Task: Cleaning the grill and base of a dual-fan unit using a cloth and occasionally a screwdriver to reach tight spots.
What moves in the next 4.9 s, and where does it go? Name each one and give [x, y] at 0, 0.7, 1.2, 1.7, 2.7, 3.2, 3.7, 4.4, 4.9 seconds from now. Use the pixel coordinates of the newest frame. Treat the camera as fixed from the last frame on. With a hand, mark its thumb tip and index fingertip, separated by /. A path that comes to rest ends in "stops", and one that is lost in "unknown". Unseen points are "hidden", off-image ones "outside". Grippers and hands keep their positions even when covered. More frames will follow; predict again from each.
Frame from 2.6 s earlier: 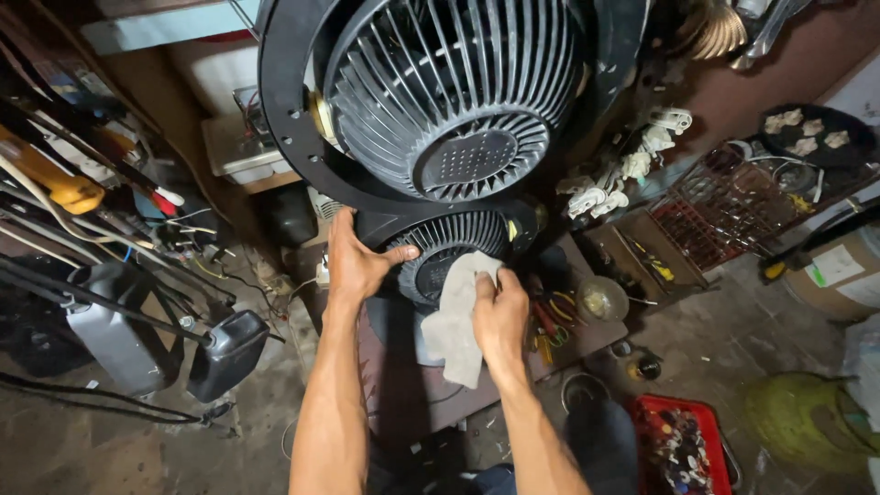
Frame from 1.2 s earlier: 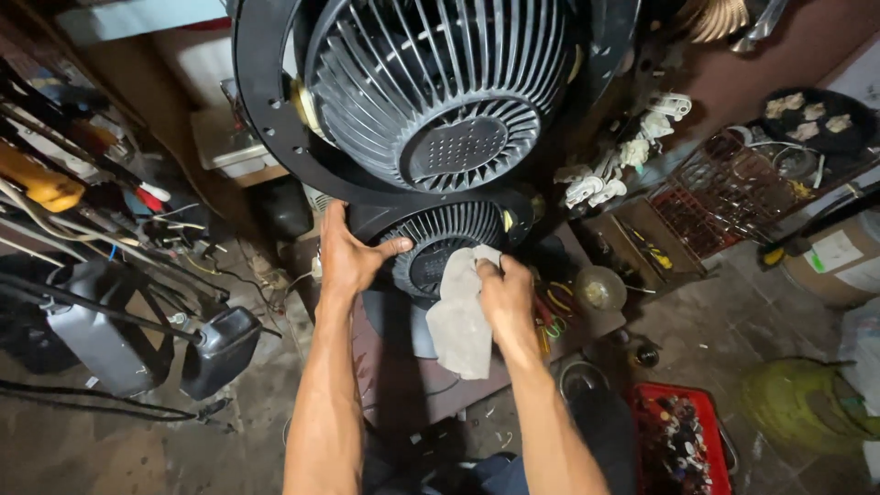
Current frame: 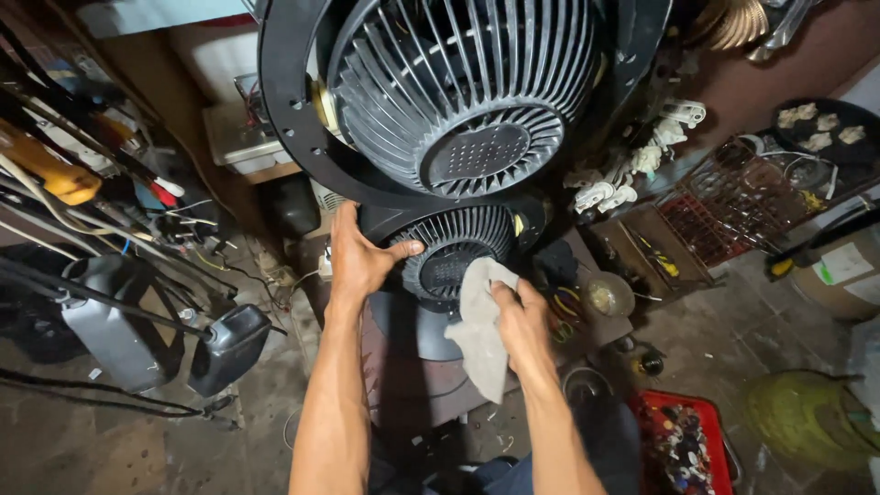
light grey cloth: [481, 327] [466, 345] [464, 321] [472, 317] [479, 340] [472, 329] [468, 317] [494, 346] [483, 325]
right hand: [495, 282]/[505, 281] [490, 288]/[515, 295] [500, 274]/[514, 280] [495, 268]/[518, 273] [498, 293]/[521, 296] [494, 281]/[499, 286] [492, 272]/[502, 279] [501, 295]/[527, 297] [494, 281]/[496, 285]

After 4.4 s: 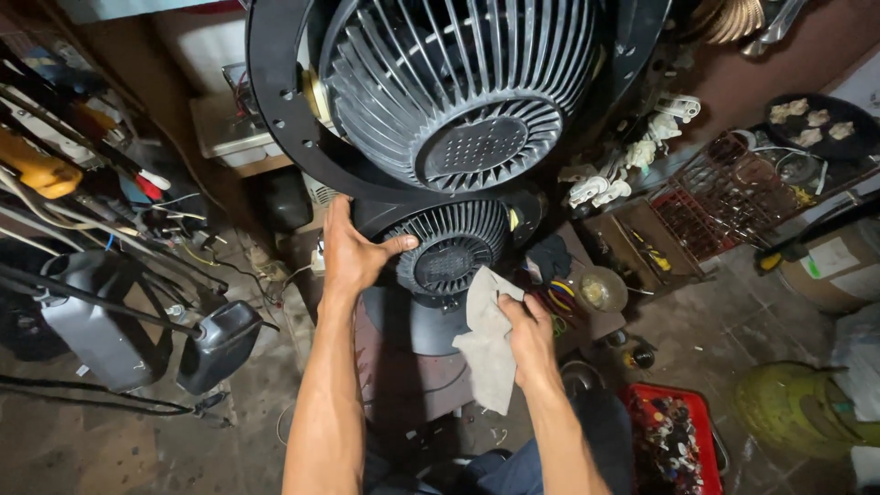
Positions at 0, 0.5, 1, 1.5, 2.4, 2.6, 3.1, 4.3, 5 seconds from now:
light grey cloth: [488, 340] [477, 318] [483, 338] [474, 320] [462, 305] [480, 336] [473, 339] [459, 325] [470, 363]
right hand: [495, 288]/[522, 289] [488, 274]/[490, 278] [496, 286]/[496, 294] [494, 277]/[492, 282] [482, 277]/[480, 277] [498, 298]/[494, 302] [490, 299]/[486, 305] [471, 288]/[467, 293] [494, 326]/[478, 328]

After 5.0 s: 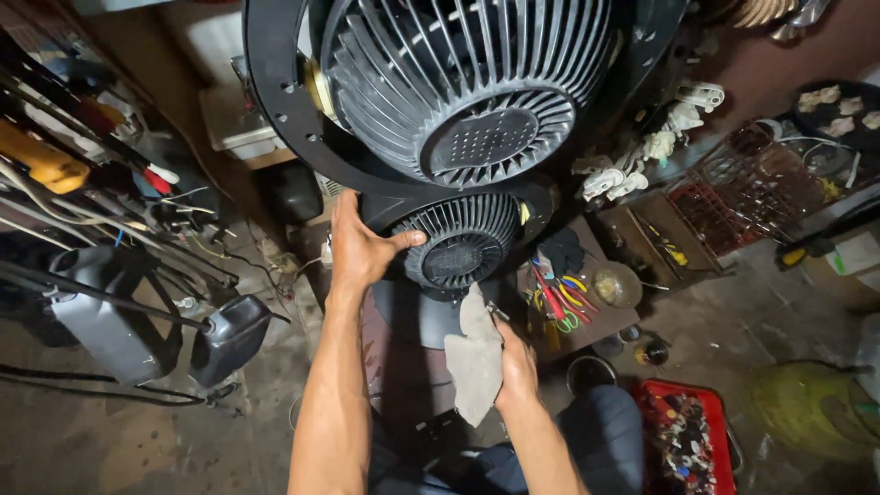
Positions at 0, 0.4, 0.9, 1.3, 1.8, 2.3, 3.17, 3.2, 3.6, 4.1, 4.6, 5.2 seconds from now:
light grey cloth: [474, 357] [459, 325] [492, 358] [483, 364] [477, 360] [451, 323] [458, 330] [459, 330] [476, 370] [457, 324] [456, 325] [430, 316]
left hand: [422, 241]/[374, 190] [431, 239]/[373, 189] [386, 222]/[368, 199] [370, 243]/[369, 211] [380, 242]/[378, 192] [395, 247]/[380, 206] [440, 260]/[382, 175] [440, 257]/[382, 176] [433, 237]/[377, 171] [435, 245]/[378, 165] [437, 244]/[376, 162] [431, 240]/[377, 164]
right hand: [499, 321]/[484, 323] [485, 294]/[478, 301] [512, 328]/[497, 329] [507, 328]/[486, 332] [505, 328]/[483, 335] [482, 311]/[467, 311] [479, 300]/[462, 303] [480, 301]/[462, 305] [495, 334]/[484, 331] [459, 313]/[463, 304] [461, 319]/[467, 312] [439, 295]/[447, 291]

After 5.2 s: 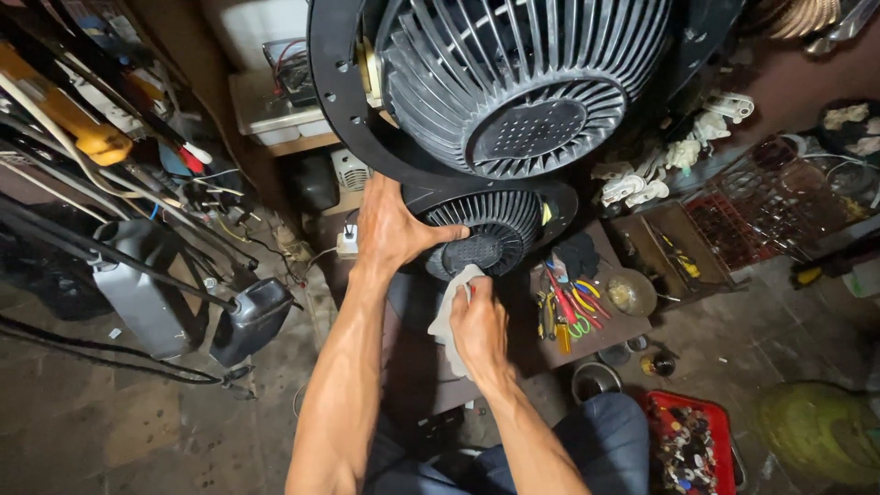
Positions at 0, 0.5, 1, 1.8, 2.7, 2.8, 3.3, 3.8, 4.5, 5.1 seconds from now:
light grey cloth: [451, 313] [464, 362] [448, 334] [485, 409] [475, 425] [485, 443] [482, 411] [524, 410] [514, 416] [496, 436]
small red-handled screwdriver: hidden [488, 335] [476, 314] hidden [547, 409] [544, 399] [533, 413] [556, 429] [541, 372] hidden
left hand: [460, 237]/[411, 159] [460, 237]/[412, 161] [464, 241]/[408, 159] [487, 374]/[483, 341] [468, 396]/[476, 392] [474, 397]/[484, 400] [485, 423]/[478, 390] [513, 468]/[490, 398] [515, 430]/[497, 405] [507, 405]/[503, 352]
right hand: [461, 293]/[470, 289] [472, 329]/[482, 320] [459, 309]/[468, 304] [510, 409]/[503, 378] [518, 416]/[515, 390] [515, 406]/[519, 379] [503, 418]/[502, 414] [529, 439]/[518, 441] [552, 387]/[563, 396] [535, 446]/[553, 466]

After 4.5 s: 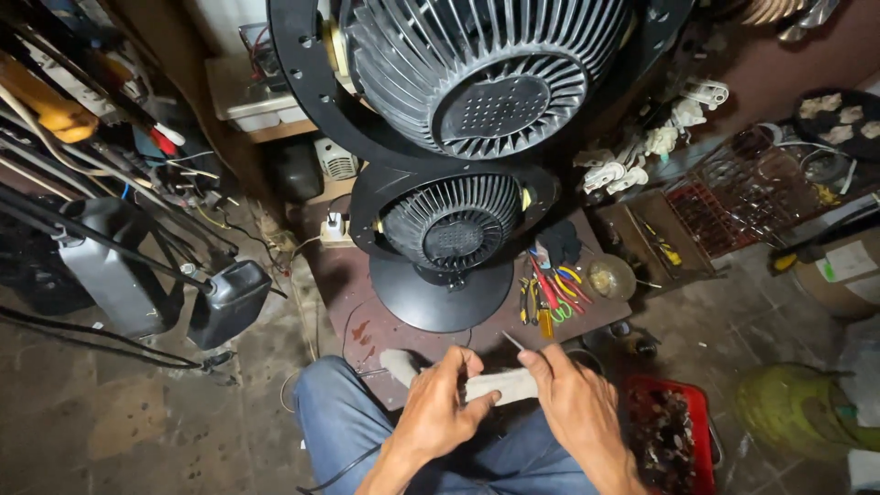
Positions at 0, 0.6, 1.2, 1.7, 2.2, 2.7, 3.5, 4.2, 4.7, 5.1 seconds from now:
light grey cloth: [492, 388] [475, 407] [482, 363] [479, 373] [463, 314] [439, 314] [445, 306] [448, 324] [429, 308] [470, 316]
small red-handled screwdriver: [520, 346] hidden hidden hidden [487, 312] hidden hidden hidden hidden hidden
left hand: [492, 401]/[475, 377] [485, 377]/[481, 326] [468, 352]/[471, 341] [449, 328]/[455, 324] [412, 250]/[353, 211] [444, 237]/[364, 166] [439, 234]/[365, 163] stops
right hand: [530, 360]/[541, 370] [512, 416]/[531, 436] [490, 360]/[486, 336] [483, 356]/[475, 351] [471, 303]/[477, 302] [451, 285]/[465, 271] [453, 290]/[464, 287] [453, 290]/[463, 288] [445, 286]/[459, 284] [473, 297]/[483, 295]

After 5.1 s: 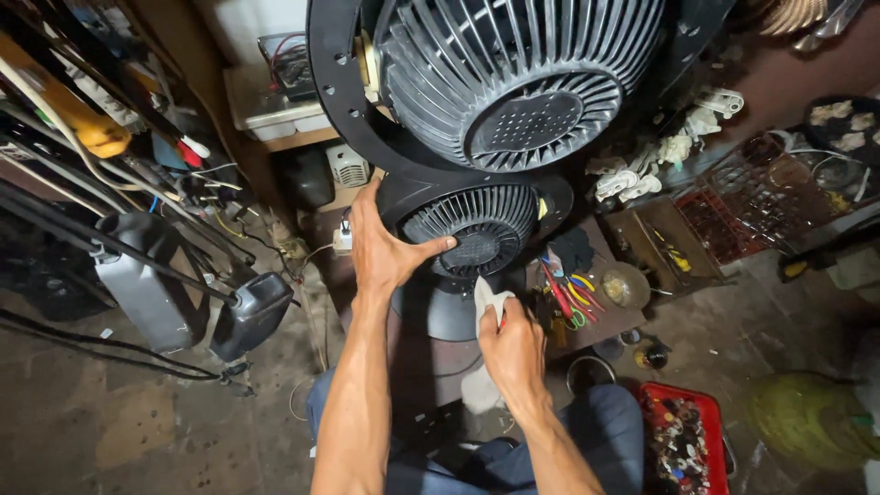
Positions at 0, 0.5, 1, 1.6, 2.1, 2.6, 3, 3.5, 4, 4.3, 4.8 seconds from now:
light grey cloth: [485, 330] [460, 343] [478, 353] [478, 343] [488, 312] [494, 327] [447, 338] [452, 323] [458, 308] [474, 338] [510, 390]
small red-handled screwdriver: hidden hidden hidden hidden hidden hidden hidden hidden [495, 304] [509, 320] hidden
left hand: [456, 246]/[381, 174] [457, 243]/[382, 172] [456, 243]/[381, 174] [454, 243]/[381, 173] [458, 247]/[382, 174] [457, 245]/[382, 174] [455, 246]/[380, 175] [454, 246]/[379, 176] [452, 247]/[381, 176] [453, 247]/[380, 178] [475, 363]/[479, 338]
right hand: [489, 311]/[498, 308] [471, 292]/[486, 279] [486, 309]/[498, 302] [496, 323]/[502, 312] [502, 301]/[509, 297] [507, 304]/[516, 299] [466, 308]/[476, 299] [467, 305]/[475, 304] [473, 294]/[470, 292] [484, 316]/[486, 311] [543, 358]/[517, 352]

